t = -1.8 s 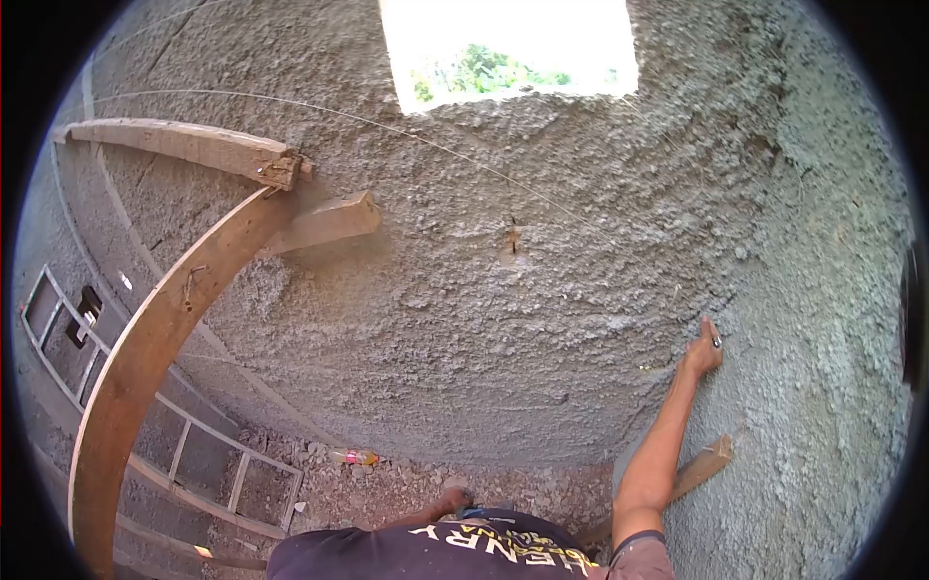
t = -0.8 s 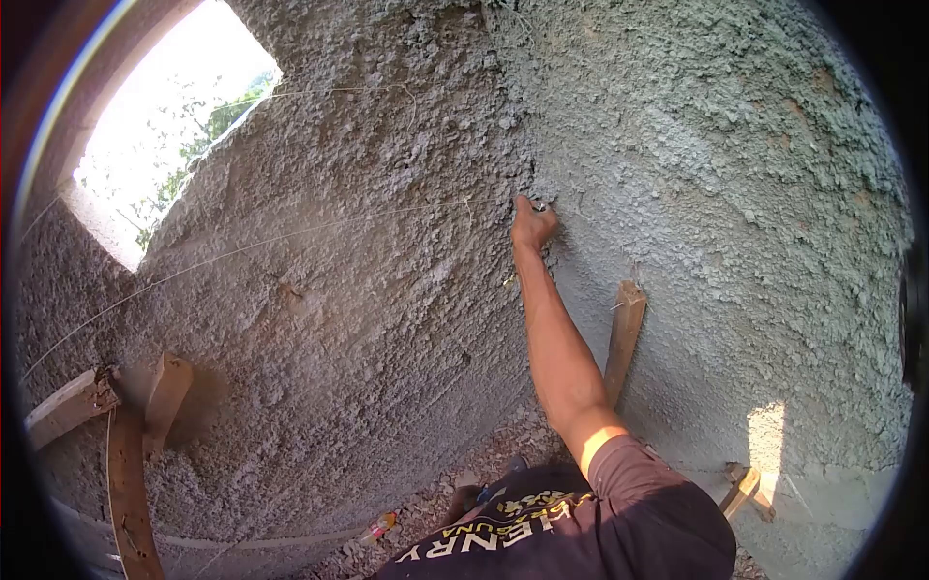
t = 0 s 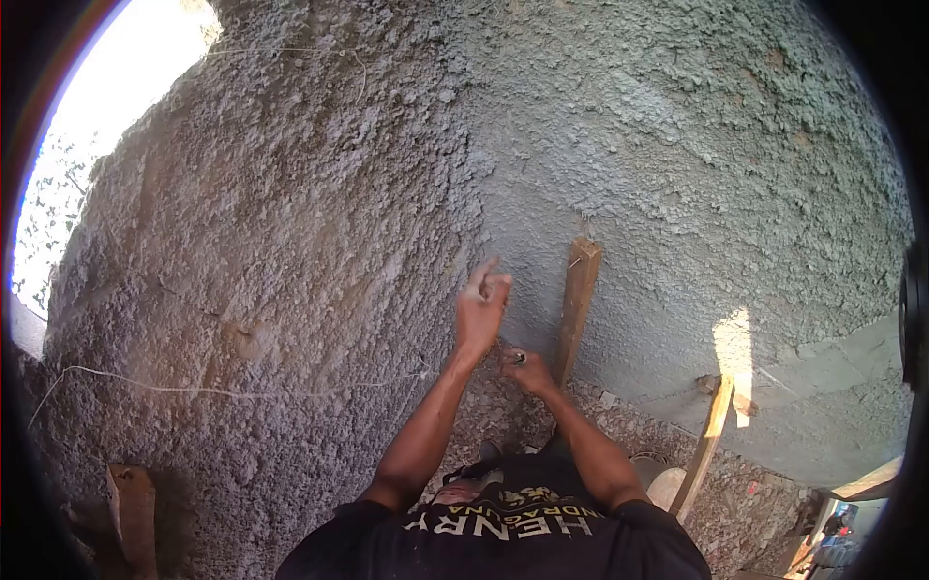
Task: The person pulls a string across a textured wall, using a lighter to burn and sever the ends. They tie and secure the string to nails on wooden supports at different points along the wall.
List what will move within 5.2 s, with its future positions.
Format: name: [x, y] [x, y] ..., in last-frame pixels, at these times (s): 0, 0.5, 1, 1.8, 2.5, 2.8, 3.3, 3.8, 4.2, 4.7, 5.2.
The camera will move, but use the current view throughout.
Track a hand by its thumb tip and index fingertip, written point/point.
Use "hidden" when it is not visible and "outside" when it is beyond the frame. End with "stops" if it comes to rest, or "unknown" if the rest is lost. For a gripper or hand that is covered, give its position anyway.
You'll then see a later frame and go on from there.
green lighter: [518, 358] [622, 401] [629, 406] [600, 513] [652, 432] [721, 481] [630, 449] [674, 413] [620, 357] [598, 350] [616, 351]
white string: hidden hidden hidden hidden [682, 429] [654, 421] [659, 430] [572, 307] [568, 323] [632, 360] [663, 370]
left hand: [508, 277]/[497, 261] [455, 171]/[474, 177] [442, 177]/[467, 174] [447, 166]/[459, 163] [487, 190]/[501, 212] [605, 392]/[598, 416] [640, 357]/[651, 367] [453, 218]/[459, 208] [466, 202]/[470, 196] [497, 271]/[492, 267] [585, 352]/[587, 355]
right hand: [505, 364]/[506, 359] [607, 405]/[607, 408] [618, 409]/[619, 416] [603, 504]/[605, 509] [644, 413]/[638, 412] [753, 462]/[741, 448] [646, 420]/[625, 422] [698, 382]/[676, 402] [603, 336]/[600, 366] [582, 341]/[585, 365] [603, 340]/[598, 353]

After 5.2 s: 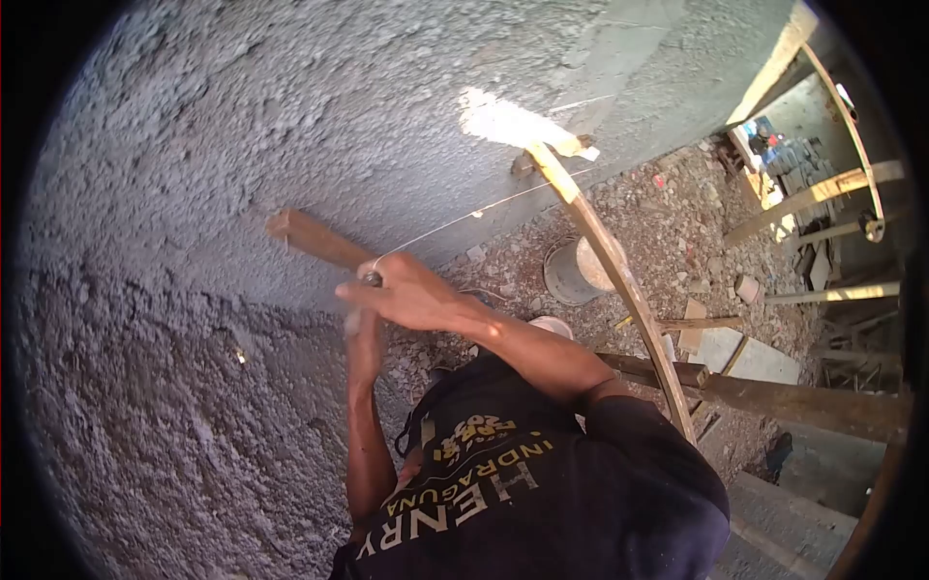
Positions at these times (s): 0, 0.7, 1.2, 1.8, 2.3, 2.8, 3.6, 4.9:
green lighter: [373, 278] [492, 316] hidden hidden hidden [382, 326] [427, 237] [436, 221]
white string: [443, 226] [439, 322] [483, 335] [478, 322] [488, 308] [293, 336] [336, 233] [293, 228]
left hand: [368, 298]/[379, 289] [369, 396]/[375, 399] [457, 379]/[461, 381] [456, 359]/[461, 368] [436, 367]/[442, 370] [232, 380]/[233, 376] [155, 314]/[157, 333] [138, 313]/[140, 328]
right hand: [345, 292]/[367, 295] [485, 332]/[482, 332] [432, 340]/[440, 338] [428, 326]/[435, 323] [422, 349]/[421, 342] [355, 337]/[348, 329] [414, 246]/[409, 245] [425, 235]/[418, 237]

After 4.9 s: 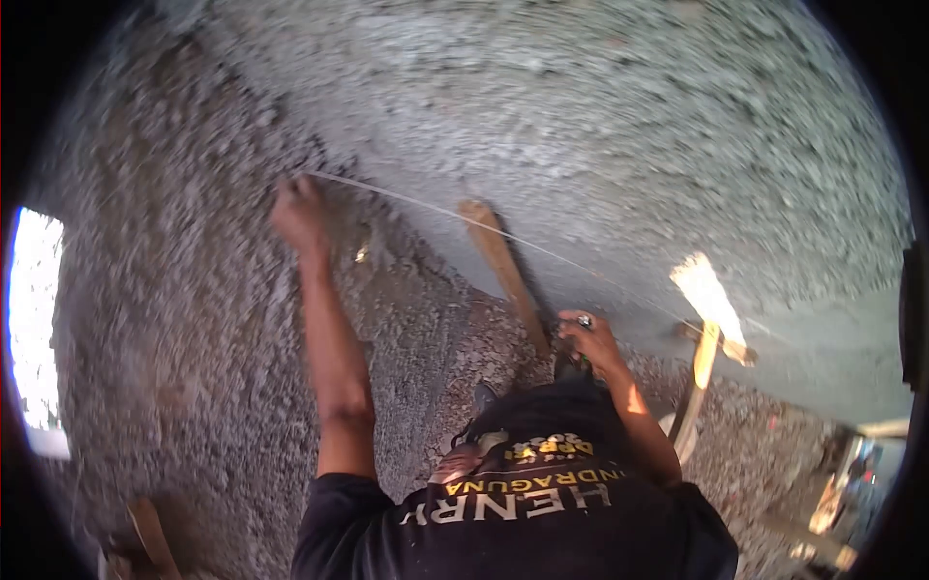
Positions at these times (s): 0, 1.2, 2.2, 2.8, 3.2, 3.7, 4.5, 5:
green lighter: [585, 322] [383, 246] [362, 276] [360, 279] [411, 301] [413, 246] [371, 265] [379, 301]
white string: [479, 225] [331, 251] [317, 285] [335, 276] [359, 224] [357, 236] [339, 282] [345, 302]
metal nail: hidden [347, 208] [320, 285] [332, 257] [385, 272] [385, 211] [347, 265] [334, 285]
left hand: [303, 173]/[297, 182] [292, 239]/[286, 233] [313, 306]/[319, 303] [326, 268]/[336, 266] [304, 194]/[308, 198] [318, 216]/[330, 218] [331, 293]/[343, 295] [346, 309]/[355, 310]
right hand: [567, 325]/[562, 318] [349, 247]/[353, 227] [327, 290]/[337, 284] [348, 288]/[345, 278] [391, 301]/[391, 287] [383, 247]/[389, 230] [340, 275]/[334, 256] [352, 304]/[347, 293]

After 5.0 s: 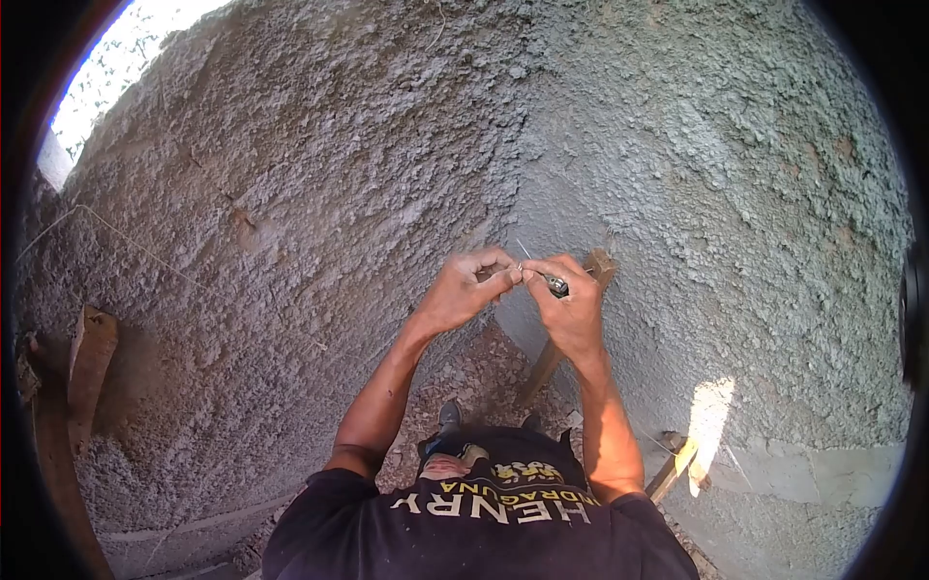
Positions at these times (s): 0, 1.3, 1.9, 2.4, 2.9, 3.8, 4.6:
green lighter: [557, 287] [562, 344] [609, 369] [590, 359] [539, 342] [614, 361] [605, 367]
white string: [521, 268] [535, 379] [581, 370] hidden hidden [580, 372] [579, 385]
long white string: [78, 206] [102, 220] [183, 192] [86, 207] [85, 205] [69, 214] [96, 197]
metal nail: [524, 249] [523, 330] [577, 346] [553, 345] [505, 347] [578, 357] [572, 364]
left hand: [520, 274]/[517, 280] [293, 268]/[296, 261] [510, 159]/[520, 161] [409, 310]/[446, 307] [351, 461]/[379, 441] [504, 216]/[508, 218] [520, 150]/[520, 164]
right hand: [532, 275]/[529, 263] [540, 345]/[543, 346] [588, 359]/[589, 363] [571, 358]/[565, 357] [522, 347]/[516, 349] [594, 363]/[593, 365] [586, 369]/[584, 371]

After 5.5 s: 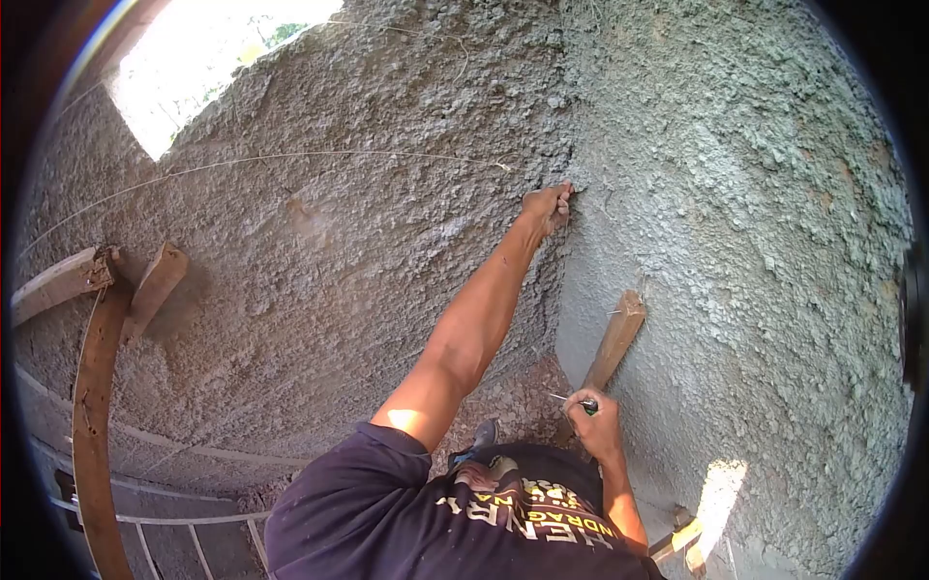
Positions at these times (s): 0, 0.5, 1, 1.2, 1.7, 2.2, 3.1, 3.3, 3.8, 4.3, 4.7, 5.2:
green lighter: [589, 406] [587, 408] [579, 404] [570, 403] [555, 378] [540, 282] [510, 307] [511, 303] [544, 256] [608, 392] [611, 400] [574, 422]
white string: [569, 406] [559, 405] [549, 403] [544, 402] [522, 371] [521, 278] [494, 289] [497, 288] [544, 227] [602, 274] [606, 278] [616, 297]
long white string: [247, 159] [186, 173] [201, 166] [259, 156] [301, 159] [225, 219] stops
metal nail: [557, 396] [556, 402] [547, 394] [540, 387] [535, 347] [519, 325] [487, 280] [489, 273] hidden hidden hidden hidden
left hand: [566, 183]/[570, 189] [567, 187]/[570, 193] [568, 184]/[569, 195] [569, 183]/[571, 193] [563, 192]/[567, 201] [469, 321]/[458, 317] [496, 273]/[506, 269] [497, 276]/[508, 271] [550, 199]/[562, 209] [568, 191]/[579, 202] [572, 187]/[579, 192] [566, 188]/[577, 187]
right hand: [573, 409]/[570, 409] [569, 407]/[567, 409] [560, 401]/[556, 403] [553, 398]/[550, 399] [539, 368]/[537, 367] [518, 273]/[518, 279] [491, 293]/[498, 286] [495, 286]/[502, 278] [523, 241]/[547, 248] [634, 362]/[637, 359] [644, 370]/[637, 370] [561, 403]/[562, 413]

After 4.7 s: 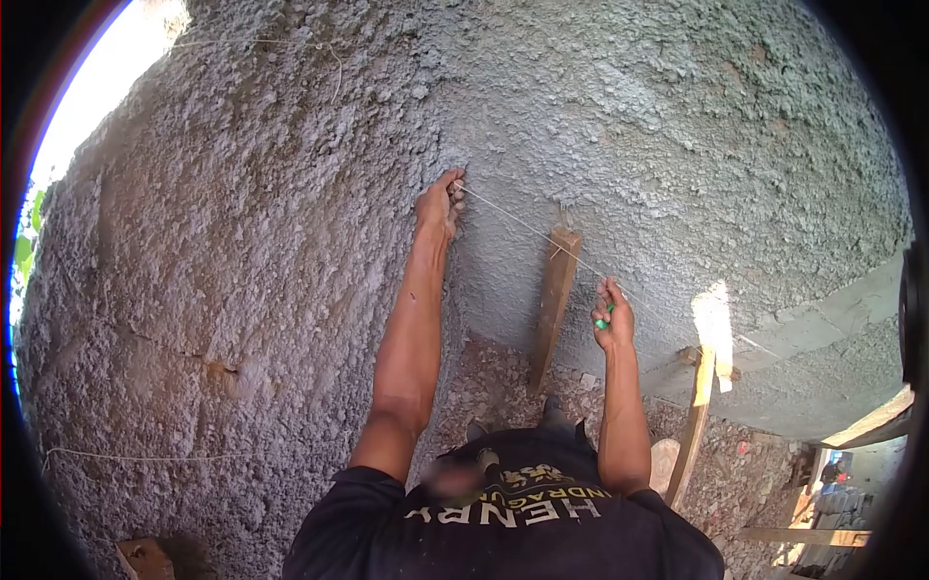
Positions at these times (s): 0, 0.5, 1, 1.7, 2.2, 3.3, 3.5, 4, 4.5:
green lighter: [604, 318] [585, 357] hidden hidden hidden hidden hidden hidden hidden
white string: [534, 231] [546, 241] [569, 259] [552, 247] [551, 247] [548, 319] [593, 358] [611, 395] [617, 419]
left hand: [454, 170]/[461, 172] [443, 175]/[449, 170] [425, 169]/[437, 163] [441, 172]/[452, 168] [441, 177]/[453, 172] [461, 264]/[472, 267] [488, 285]/[497, 290] [564, 376]/[561, 387] [561, 426]/[558, 434]
right hand: [613, 278]/[603, 282] [565, 353]/[568, 360] [564, 531]/[552, 530] [538, 464]/[533, 466] [534, 527]/[534, 528] [500, 350]/[499, 354] [516, 377]/[516, 385] [594, 396]/[579, 388] [589, 445]/[577, 448]

